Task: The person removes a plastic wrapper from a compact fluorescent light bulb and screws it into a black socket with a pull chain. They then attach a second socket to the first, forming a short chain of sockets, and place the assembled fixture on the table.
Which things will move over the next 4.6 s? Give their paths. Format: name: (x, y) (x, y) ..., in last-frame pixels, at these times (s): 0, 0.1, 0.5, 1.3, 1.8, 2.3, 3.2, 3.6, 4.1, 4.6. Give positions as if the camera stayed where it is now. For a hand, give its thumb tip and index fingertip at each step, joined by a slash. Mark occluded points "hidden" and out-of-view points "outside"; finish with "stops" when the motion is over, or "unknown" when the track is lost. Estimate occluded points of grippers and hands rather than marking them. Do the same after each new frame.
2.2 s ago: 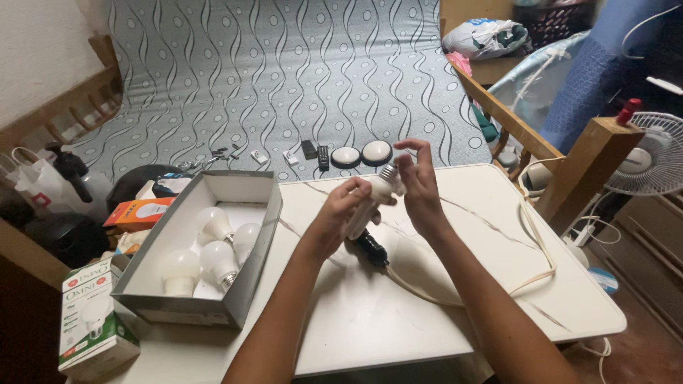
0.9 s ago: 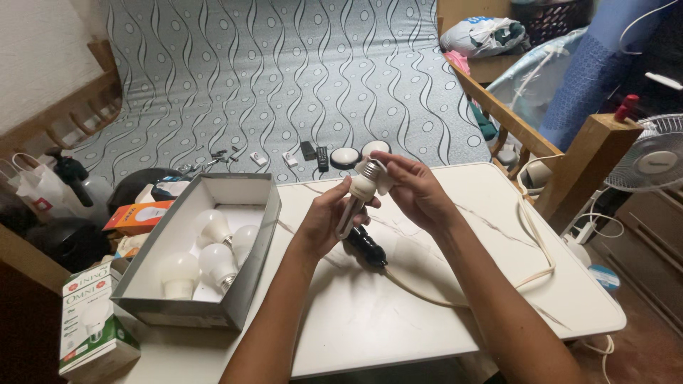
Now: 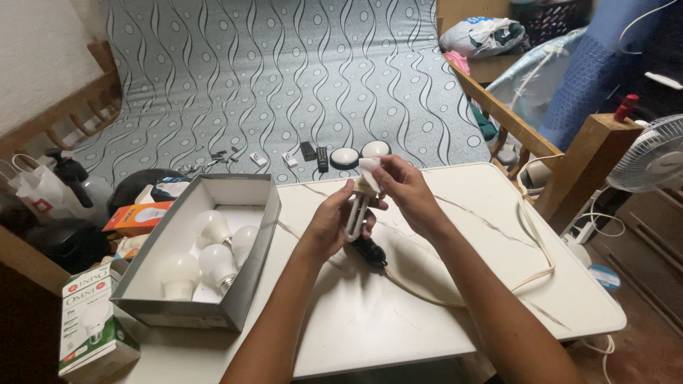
compact fluorescent tube bulb: (361, 201) (363, 201) (356, 198) (343, 192) (335, 192) (337, 195) (325, 191) (330, 193) (336, 191) (329, 189)
small white wipe: (369, 171) (372, 168) (384, 170) (375, 184) (384, 186) (371, 171) (343, 222) (361, 191) (353, 201) (345, 201)
left hand: (348, 177)/(379, 192) (350, 180)/(380, 194) (342, 178)/(369, 194) (326, 180)/(356, 182) (322, 170)/(352, 183) (324, 174)/(354, 182) (314, 176)/(339, 181) (315, 177)/(342, 180) (319, 171)/(352, 177) (311, 172)/(343, 172)
right hand: (377, 171)/(370, 165) (380, 170)/(375, 165) (388, 169)/(393, 158) (373, 185)/(376, 186) (388, 182)/(392, 177) (376, 175)/(376, 167) (343, 229)/(338, 220) (364, 185)/(367, 178) (353, 196)/(351, 195) (350, 199)/(345, 194)

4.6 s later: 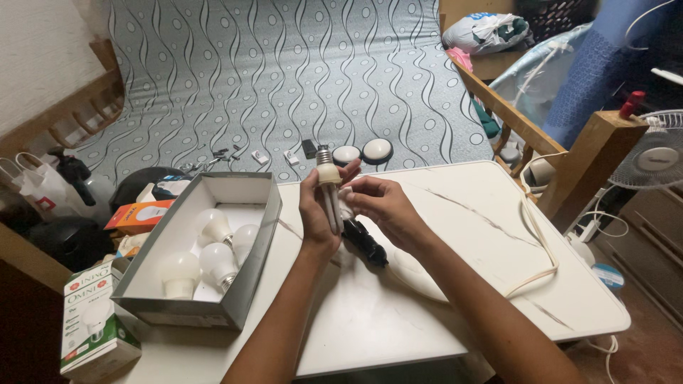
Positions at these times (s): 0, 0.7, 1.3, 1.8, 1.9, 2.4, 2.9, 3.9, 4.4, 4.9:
small white wipe: (346, 199) (349, 204) (349, 207) (348, 217) (347, 221) (347, 210) (349, 200) (347, 196) (344, 199) (345, 217)
left hand: (311, 171)/(344, 170) (316, 172)/(346, 174) (322, 171)/(359, 168) (315, 172)/(345, 176) (313, 172)/(343, 176) (314, 173)/(344, 178) (315, 171)/(342, 177) (308, 172)/(333, 161) (323, 175)/(334, 170) (297, 171)/(336, 165)
right hand: (350, 197)/(345, 193) (349, 196)/(345, 192) (347, 200)/(349, 198) (343, 205)/(345, 204) (343, 211)/(345, 211) (345, 201)/(347, 200) (347, 192)/(348, 192) (350, 191)/(346, 180) (343, 196)/(345, 189) (341, 210)/(339, 204)

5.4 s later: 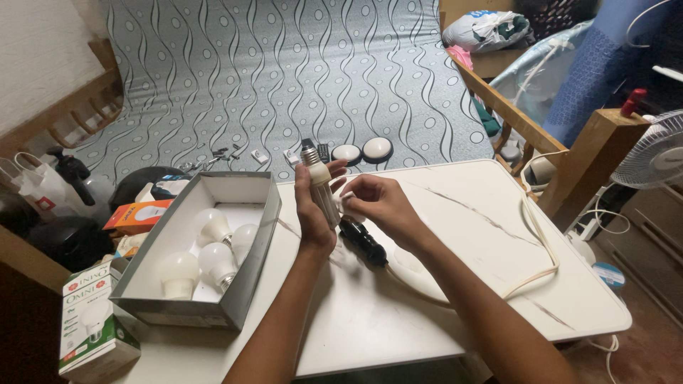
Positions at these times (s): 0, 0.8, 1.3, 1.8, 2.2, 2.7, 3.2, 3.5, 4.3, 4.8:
compact fluorescent tube bulb: (321, 187) (324, 188) (336, 191) (321, 189) (333, 191) (316, 183) (321, 186) (343, 189) (325, 185) (334, 187)
small white wipe: (350, 208) (342, 206) (349, 192) (345, 222) (345, 195) (349, 205) (340, 214) (350, 188) (344, 208) (343, 210)
left hand: (298, 169)/(338, 163) (308, 171)/(324, 169) (322, 174)/(340, 170) (297, 172)/(334, 166) (316, 172)/(338, 168) (302, 163)/(307, 169) (304, 169)/(318, 168) (322, 178)/(341, 176) (300, 168)/(321, 163) (310, 172)/(332, 161)
right hand: (344, 201)/(343, 199) (338, 207)/(338, 199) (346, 195)/(350, 194) (338, 218)/(339, 216) (345, 198)/(347, 198) (348, 204)/(354, 206) (339, 216)/(349, 213) (350, 192)/(357, 191) (344, 212)/(353, 207) (345, 214)/(356, 210)

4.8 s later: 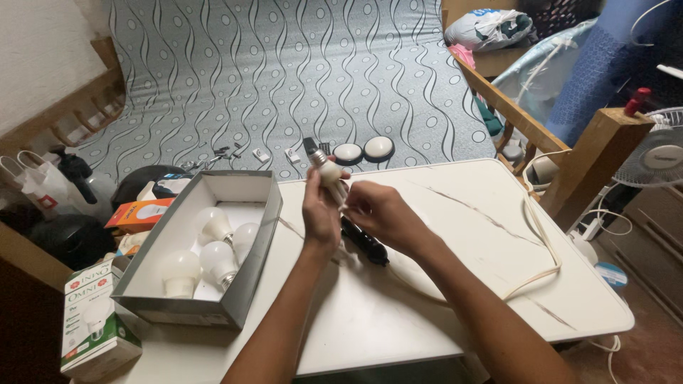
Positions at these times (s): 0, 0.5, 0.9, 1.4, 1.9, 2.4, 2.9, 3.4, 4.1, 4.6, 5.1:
compact fluorescent tube bulb: (334, 186) (323, 181) (348, 186) (351, 185) (361, 188) (362, 194) (366, 193) (357, 184) (359, 192) (343, 192) (326, 190)
small white wipe: (344, 208) (346, 204) (351, 189) (374, 161) (371, 165) (376, 171) (383, 171) (372, 160) (376, 156) (406, 218) (407, 220)
left hand: (311, 171)/(332, 159) (309, 164)/(311, 164) (331, 174)/(334, 170) (352, 173)/(352, 168) (377, 184)/(367, 177) (382, 197)/(366, 184) (384, 198)/(367, 181) (371, 180)/(361, 176) (356, 175)/(368, 187) (357, 189)/(349, 188) (344, 200)/(332, 181)
right hand: (345, 213)/(356, 209) (346, 206)/(356, 203) (354, 190)/(362, 188) (381, 163)/(381, 154) (379, 167)/(377, 158) (376, 171)/(376, 170) (385, 160)/(379, 174) (378, 166)/(367, 160) (375, 174)/(372, 167) (393, 202)/(400, 206) (361, 256)/(377, 243)

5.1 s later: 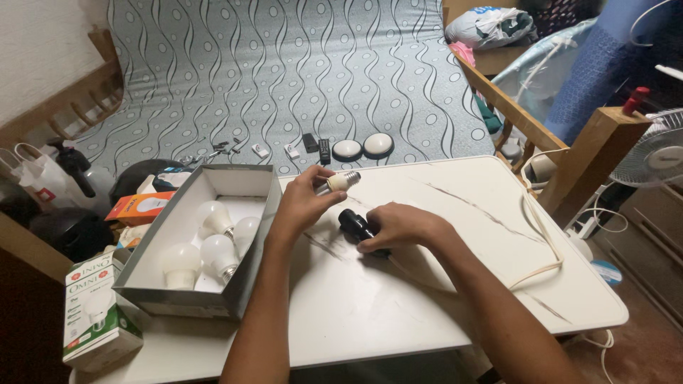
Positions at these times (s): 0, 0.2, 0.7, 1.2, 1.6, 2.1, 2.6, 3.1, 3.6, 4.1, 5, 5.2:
compact fluorescent tube bulb: (327, 187) (324, 187) (331, 194) (342, 200) (339, 188) (340, 186) (342, 170) (343, 148) (331, 162) stops
black pull-chain socket with cord: (361, 229) (373, 223) (404, 197) (392, 204) (386, 203) (383, 201) (380, 195) (381, 190) (373, 189) stops
left hand: (345, 196)/(332, 178) (340, 191)/(331, 180) (347, 210)/(341, 186) (352, 219)/(350, 192) (348, 207)/(352, 185) (352, 202)/(357, 178) (352, 189)/(358, 170) (333, 172)/(292, 136) (347, 170)/(342, 156) (342, 169)/(344, 155) (334, 172)/(336, 148) (341, 165)/(347, 152)
right hand: (361, 251)/(377, 239) (379, 236)/(383, 234) (416, 206)/(419, 211) (403, 211)/(400, 212) (381, 215)/(377, 211) (369, 208)/(364, 199) (367, 194)/(359, 182) (368, 183)/(360, 170) (355, 198)/(366, 184) (356, 198)/(361, 180) (360, 192)/(361, 192) (357, 194)/(361, 196)

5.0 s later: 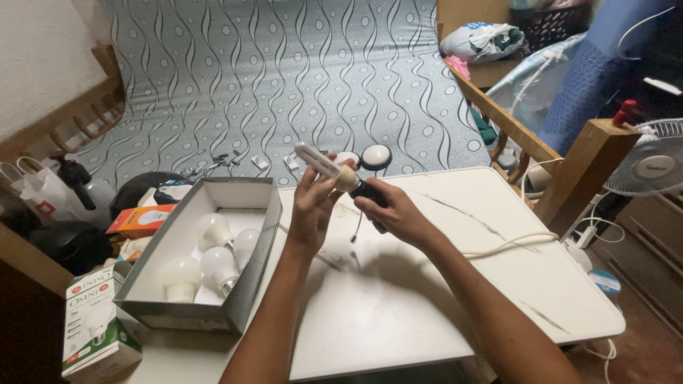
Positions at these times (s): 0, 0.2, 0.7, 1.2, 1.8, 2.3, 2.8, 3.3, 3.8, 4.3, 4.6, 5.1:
compact fluorescent tube bulb: (332, 171) (329, 169) (330, 167) (322, 170) (319, 161) (311, 159) (306, 164) (299, 172) (300, 171) (300, 138) (294, 127) (304, 118)
black pull-chain socket with cord: (371, 197) (368, 198) (367, 202) (360, 208) (360, 196) (360, 186) (357, 186) (356, 185) (356, 185) (350, 177) (336, 176) (329, 176)
left hand: (330, 181)/(332, 157) (337, 174)/(343, 161) (326, 173)/(339, 159) (329, 171)/(343, 160) (327, 172)/(326, 161) (320, 170)/(319, 157) (312, 174)/(316, 155) (324, 170)/(317, 151) (324, 171)/(319, 154) (334, 176)/(354, 163) (316, 174)/(339, 156) (313, 171)/(340, 163)
right hand: (356, 200)/(357, 200) (353, 202)/(357, 204) (353, 196)/(346, 201) (347, 199)/(344, 208) (356, 221)/(359, 191) (365, 210)/(374, 179) (360, 207)/(360, 184) (360, 206)/(364, 176) (359, 203)/(357, 185) (384, 173)/(364, 177) (406, 233)/(408, 216) (368, 196)/(371, 189)

